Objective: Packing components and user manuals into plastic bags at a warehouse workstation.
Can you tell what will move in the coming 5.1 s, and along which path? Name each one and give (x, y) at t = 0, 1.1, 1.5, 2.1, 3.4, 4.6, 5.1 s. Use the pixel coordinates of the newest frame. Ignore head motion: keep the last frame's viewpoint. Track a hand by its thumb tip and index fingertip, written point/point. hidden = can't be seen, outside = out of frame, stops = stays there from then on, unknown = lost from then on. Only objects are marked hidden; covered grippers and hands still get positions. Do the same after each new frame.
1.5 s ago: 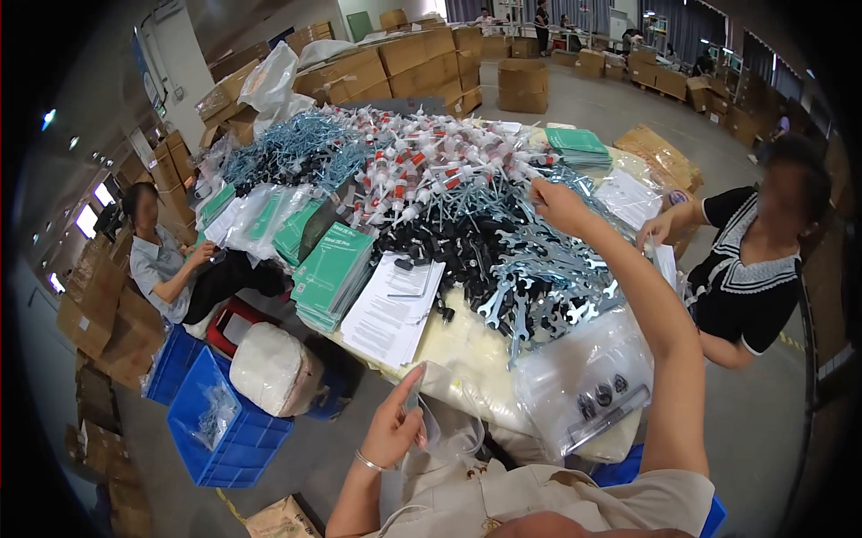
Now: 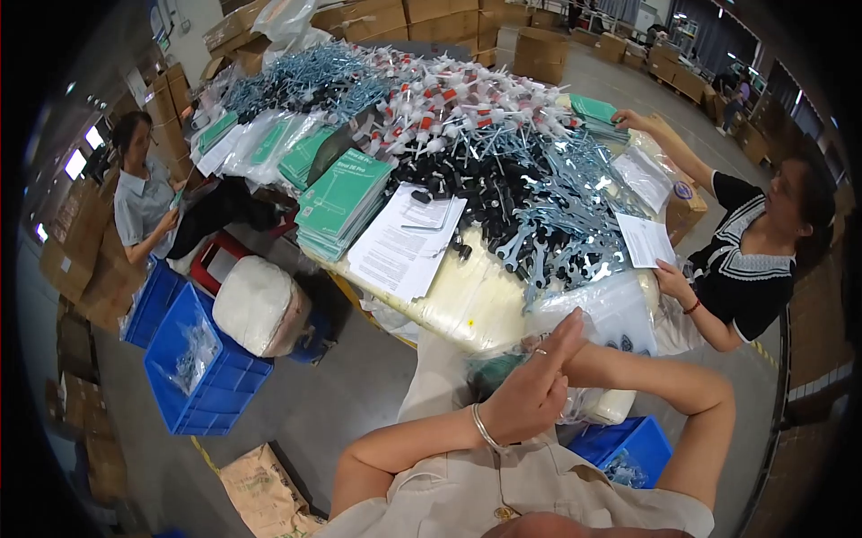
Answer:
clear plastic bag with green manual and parts: (501, 377) (477, 349) (466, 323) (468, 330) (485, 362) (472, 363) (521, 429)
small white bottle with red label: hidden hidden (488, 118) (498, 133) (477, 371) hidden hidden
left hand: (556, 379)/(580, 321) (445, 325)/(475, 259) (469, 343)/(495, 288) (452, 318)/(468, 266) (484, 327)/(507, 273) (434, 331)/(458, 280) (501, 405)/(547, 363)
right hand: (547, 358)/(531, 344) (508, 333)/(511, 330) (483, 130)/(482, 102) (484, 156)/(478, 141) (465, 379)/(461, 378) (514, 378)/(524, 367) (556, 418)/(556, 416)

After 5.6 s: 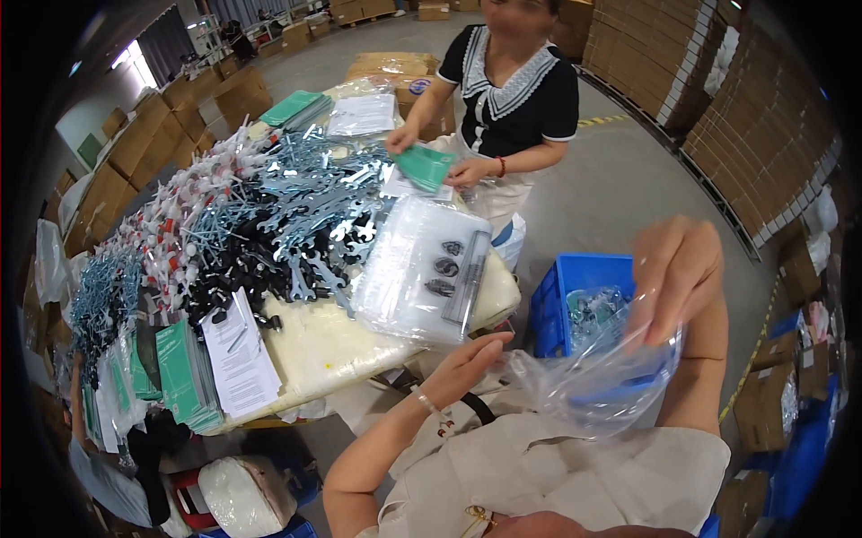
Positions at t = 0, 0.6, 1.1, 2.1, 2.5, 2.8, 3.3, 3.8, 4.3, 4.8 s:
clear plastic bag with green manual and parts: (593, 383) (638, 323) (638, 294) (635, 279) (624, 283) (620, 284) (643, 304) (614, 334) stops
small white bottle with red label: hidden (534, 357) (568, 350) (583, 315) (570, 313) (562, 312) hidden hidden hidden hidden
left hand: (498, 349)/(509, 336) (558, 342)/(568, 338) (558, 337)/(564, 312) (523, 342)/(528, 333) (516, 343)/(526, 335) (513, 342)/(524, 336) (513, 342)/(523, 336) (510, 343)/(519, 336) (507, 345)/(516, 337) (510, 377)/(518, 364)
right hand: (672, 333)/(656, 334) (738, 279)/(736, 286) (727, 278)/(721, 278) (660, 276)/(656, 273) (648, 277)/(644, 274) (648, 271)/(644, 269) (671, 287)/(668, 288) (550, 379)/(551, 366) (526, 389)/(523, 382) (529, 371)/(521, 358)

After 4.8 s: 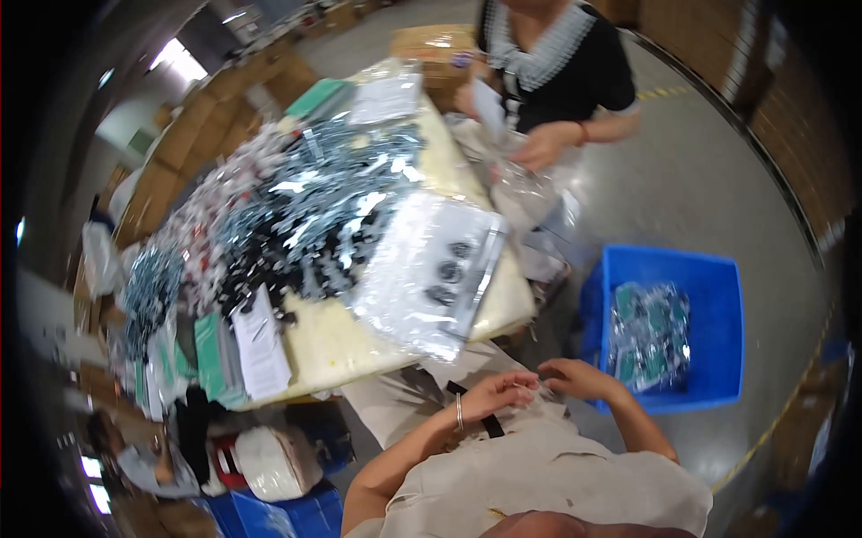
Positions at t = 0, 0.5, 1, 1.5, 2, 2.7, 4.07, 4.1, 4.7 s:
stack of clear plastic bags: (431, 273) (431, 273) (424, 279) (422, 280) (410, 276) (380, 286) stops
clear printed plastic bag: hidden (422, 278) (414, 280) (420, 281) (417, 278) (453, 295) (395, 370) (386, 372) (277, 519)
left hand: (521, 393)/(535, 378) (405, 389)/(410, 366) (405, 321)/(368, 290) (418, 327)/(399, 294) (404, 318)/(372, 295) (439, 331)/(432, 308) (309, 382)/(337, 319) (296, 380)/(319, 324) (327, 475)/(297, 461)
right hand: (549, 384)/(544, 367) (464, 369)/(446, 358) (446, 287)/(419, 258) (440, 266)/(417, 262) (436, 273)/(415, 235) (518, 306)/(516, 298) (313, 311)/(326, 296) (304, 322)/(314, 307) (277, 441)/(296, 454)

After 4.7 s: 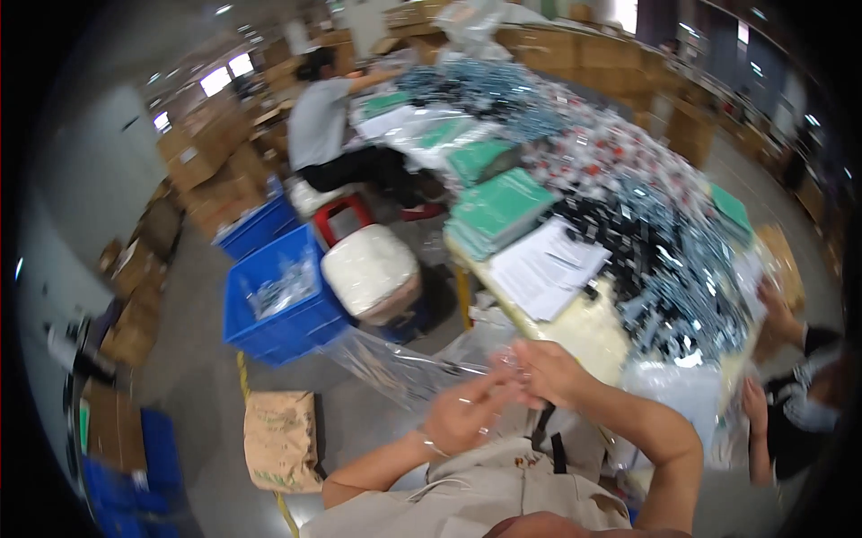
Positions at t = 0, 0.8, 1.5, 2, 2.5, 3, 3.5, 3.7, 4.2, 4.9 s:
clear printed plastic bag: (418, 374) (441, 377) (457, 377) (439, 400) (466, 381) (482, 386) (535, 406) (525, 409) (518, 398) (507, 395)
left hand: (493, 409)/(512, 383) (513, 405)/(499, 379) (503, 403)/(506, 409) (495, 398)/(496, 392) (501, 402)/(515, 391) (436, 371)/(462, 342) (494, 382)/(523, 362) (489, 381)/(518, 361) (495, 390)/(515, 367) (490, 389)/(509, 365)
right hand: (516, 348)/(501, 368) (494, 390)/(499, 393) (506, 395)/(514, 404) (515, 409)/(526, 421) (524, 405)/(529, 423) (528, 423)/(533, 437) (581, 444)/(579, 428) (596, 428)/(594, 413) (568, 312)/(566, 295) (547, 282)/(550, 278)

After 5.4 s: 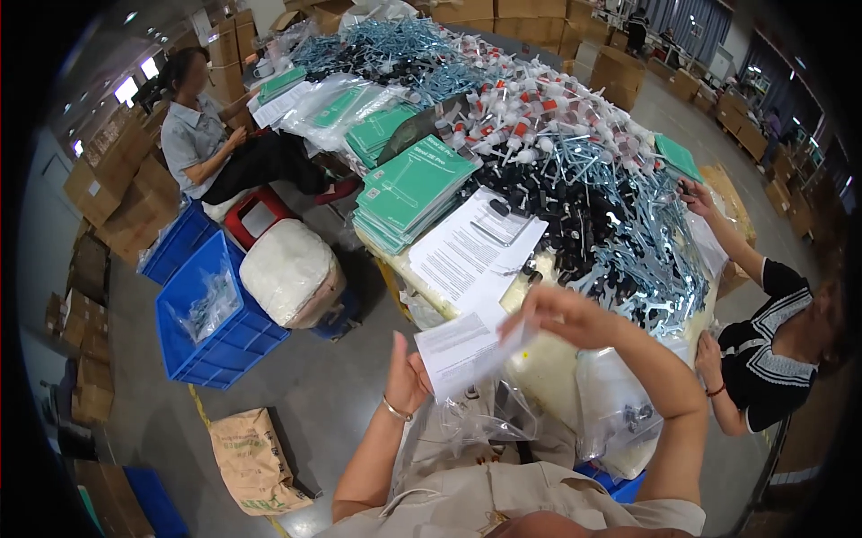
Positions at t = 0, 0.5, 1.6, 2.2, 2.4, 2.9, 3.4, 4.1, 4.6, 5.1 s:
clear printed plastic bag: (478, 414) (414, 394) hidden hidden hidden (418, 429) (390, 371) (418, 393) (424, 403) (435, 375)
white printed instruction sheet: (469, 350) (467, 376) (467, 364) (459, 379) (458, 376) (451, 381) (445, 404) (429, 418) (436, 408) (432, 377)
green user manual: (415, 184) (417, 181) (420, 258) (467, 365) (460, 363) (455, 370) (440, 391) (424, 407) (428, 394) (427, 365)
left hand: (412, 334)/(451, 339) (440, 366)/(448, 365) (429, 353)/(440, 355) (429, 365)/(439, 361) (417, 367)/(426, 366) (384, 378)/(395, 376) (363, 400)/(380, 358) (400, 415)/(416, 372) (422, 429)/(441, 386) (424, 426)/(437, 381)
right hand: (532, 319)/(526, 321) (405, 238)/(415, 205) (483, 267)/(477, 264) (537, 397)/(536, 372) (555, 389)/(537, 370) (536, 390)/(526, 387) (496, 400)/(488, 412) (460, 408)/(455, 402) (450, 393)/(448, 384) (465, 381)/(463, 381)

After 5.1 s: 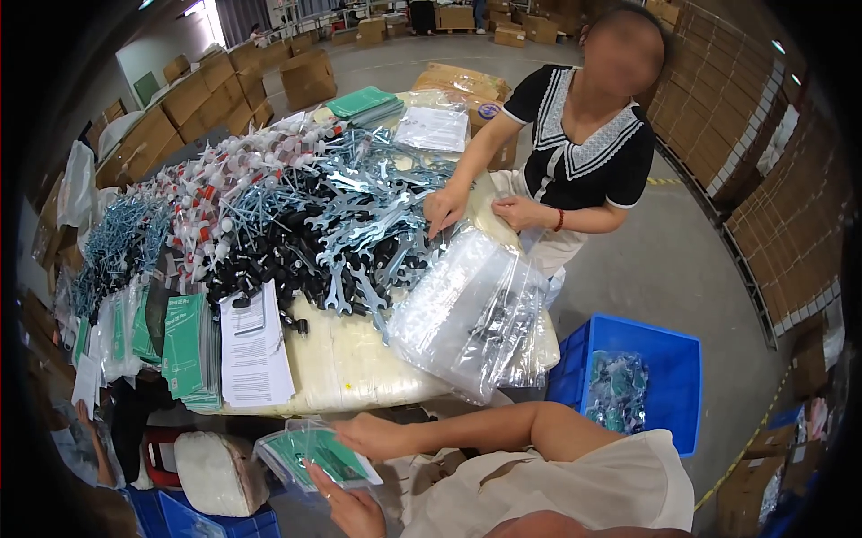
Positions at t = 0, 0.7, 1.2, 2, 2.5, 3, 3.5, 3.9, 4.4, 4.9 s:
clear printed plastic bag: (317, 460) (341, 465) (336, 462) (333, 449) (337, 442) (339, 447) stops
white printed instruction sheet: (323, 460) (316, 480) (323, 462) (321, 448) (320, 442) (318, 444) (318, 451) stops
green user manual: (314, 455) (315, 478) (322, 462) (317, 450) (316, 444) (313, 447) (315, 453) stops
silver hex key: hidden hidden hidden hidden hidden (283, 172) (321, 337) (326, 340) (333, 348) (330, 351)
left hand: (352, 497)/(314, 465) (363, 489)/(319, 458) (329, 483)/(286, 459) (337, 465)/(298, 436) (334, 463)/(294, 436) (330, 464)/(291, 440) (335, 466)/(295, 442) stops
right hand: (343, 441)/(345, 441) (349, 470)/(337, 460) (408, 445)/(392, 438) (401, 260)/(397, 255) (276, 191)/(272, 188) (288, 174)/(283, 169) (318, 319)/(307, 324) (319, 326)/(295, 316) (320, 331)/(304, 317) (316, 329)/(304, 316)

